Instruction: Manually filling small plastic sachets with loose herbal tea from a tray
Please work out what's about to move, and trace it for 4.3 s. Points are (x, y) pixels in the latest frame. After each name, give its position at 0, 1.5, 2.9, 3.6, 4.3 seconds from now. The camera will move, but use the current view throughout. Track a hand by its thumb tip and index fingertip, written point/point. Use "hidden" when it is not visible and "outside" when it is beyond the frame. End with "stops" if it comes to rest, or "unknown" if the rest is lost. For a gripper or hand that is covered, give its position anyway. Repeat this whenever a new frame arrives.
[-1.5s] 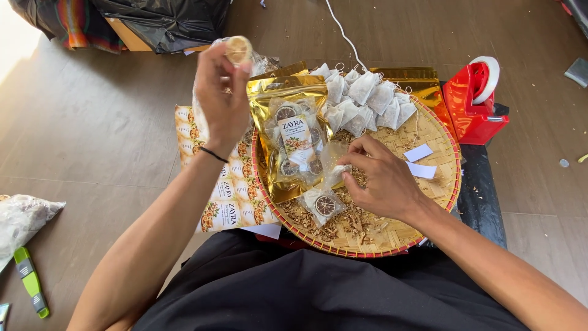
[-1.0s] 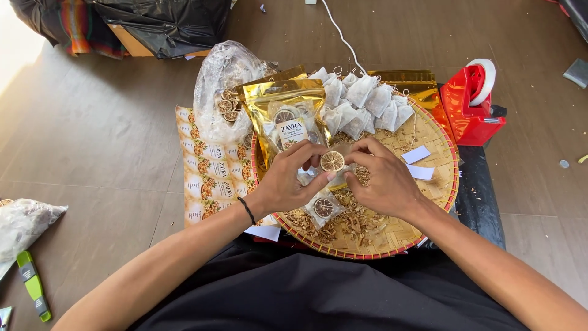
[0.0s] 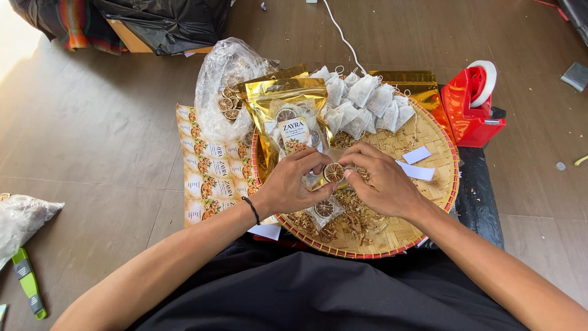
left hand: (333, 185)/(330, 167) (329, 184)/(338, 182) (329, 191)/(340, 186) (332, 191)/(338, 186) (331, 193)/(339, 191)

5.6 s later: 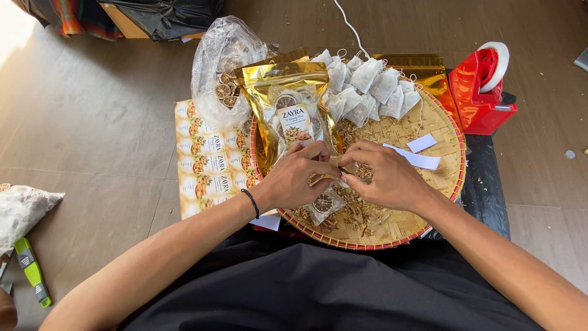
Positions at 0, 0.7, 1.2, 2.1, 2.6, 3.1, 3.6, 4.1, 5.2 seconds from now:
small clear plastic sachet with a white tea bag: (339, 177) (340, 175) (341, 176) (336, 171) (335, 171) (328, 168) (326, 155) (357, 154) (369, 106)
left hand: (332, 181)/(338, 178) (330, 178)/(339, 168) (328, 182)/(341, 170) (332, 169)/(333, 165) (332, 156)/(332, 159) (320, 154)/(323, 149) (312, 158)/(320, 127) (345, 161)/(335, 130) (371, 123)/(362, 114)
right hand: (349, 177)/(340, 170) (349, 173)/(339, 164) (350, 170)/(336, 161) (347, 172)/(342, 168) (345, 163)/(344, 163) (337, 156)/(337, 156) (338, 146)/(337, 146) (370, 149)/(369, 147) (382, 99)/(372, 81)

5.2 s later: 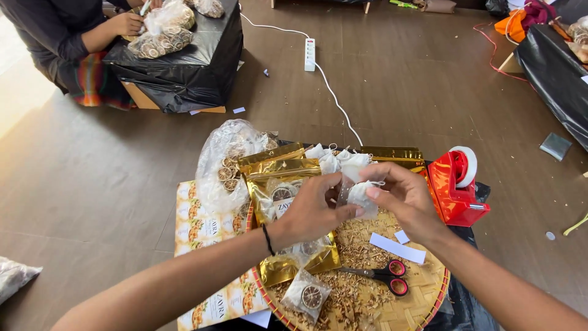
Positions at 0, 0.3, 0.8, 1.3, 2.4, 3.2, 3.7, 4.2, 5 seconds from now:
small clear plastic sachet with a white tea bag: (358, 196) (355, 202) (350, 215) (357, 228) (347, 227) (345, 227) (343, 227) (337, 221) (340, 226)
left hand: (360, 211)/(352, 201) (369, 210)/(371, 195) (356, 210)/(363, 196) (358, 215)/(364, 206) (347, 216)/(348, 202) (347, 218)/(348, 207) (342, 218)/(344, 214) (331, 213)/(335, 207) (338, 216)/(340, 212)
right hand: (368, 191)/(360, 173) (361, 199)/(359, 191) (357, 207)/(354, 200) (363, 219)/(362, 210) (365, 219)/(367, 201) (357, 222)/(349, 217) (357, 220)/(360, 193) (368, 212)/(362, 201) (355, 227)/(346, 208)

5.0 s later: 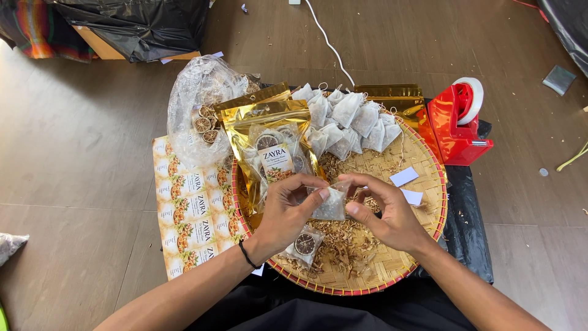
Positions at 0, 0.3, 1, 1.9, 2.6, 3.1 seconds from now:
small clear plastic sachet with a white tea bag: (330, 202) (336, 209) (344, 214) (342, 211) (339, 208) (343, 214)
left hand: (327, 191)/(330, 186) (337, 198)/(339, 188) (335, 197)/(340, 188) (325, 194)/(331, 196) (332, 201)/(333, 195) (333, 209)/(348, 202)
right hand: (347, 202)/(337, 181) (347, 201)/(336, 189) (352, 197)/(345, 190) (359, 201)/(349, 198) (350, 201)/(343, 184) (348, 205)/(345, 196)

